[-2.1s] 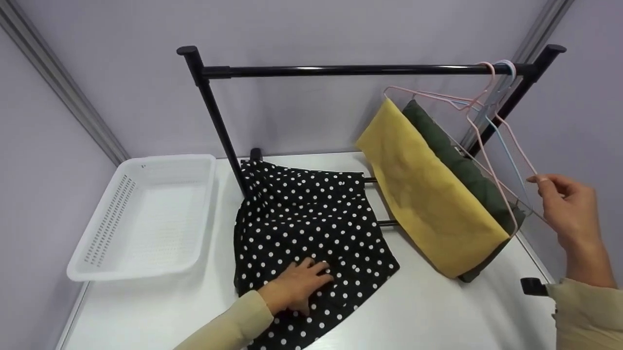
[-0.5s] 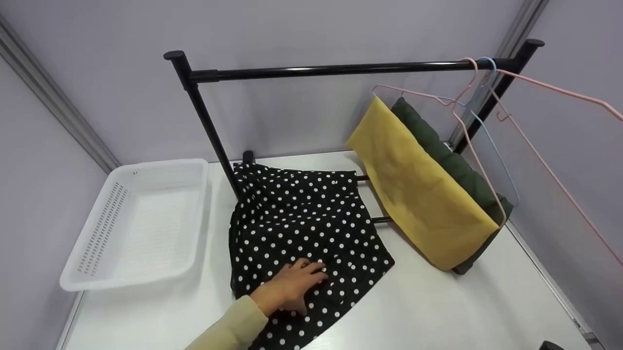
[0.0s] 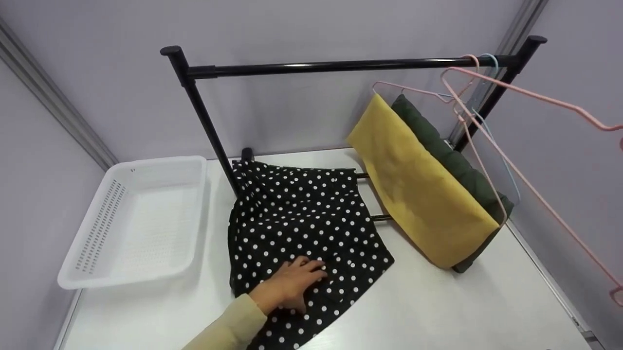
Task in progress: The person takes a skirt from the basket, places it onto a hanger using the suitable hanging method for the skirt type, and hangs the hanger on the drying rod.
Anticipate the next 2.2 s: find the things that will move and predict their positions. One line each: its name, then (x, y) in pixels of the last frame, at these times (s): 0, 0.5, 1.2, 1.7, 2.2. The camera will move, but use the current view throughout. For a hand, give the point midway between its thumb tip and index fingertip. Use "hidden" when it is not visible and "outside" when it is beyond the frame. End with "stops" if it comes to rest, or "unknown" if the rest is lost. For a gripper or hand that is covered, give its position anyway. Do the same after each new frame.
pink wire hanger: hidden hidden (390, 167) (394, 170) (405, 173)
left hand: (318, 291) (320, 290) (354, 271) (357, 265) (374, 244)

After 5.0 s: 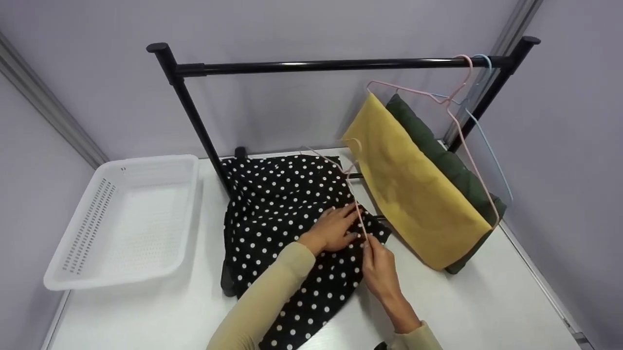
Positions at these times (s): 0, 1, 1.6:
left hand: (360, 222) (329, 269) (331, 244)
right hand: (363, 235) (365, 234) (348, 241)

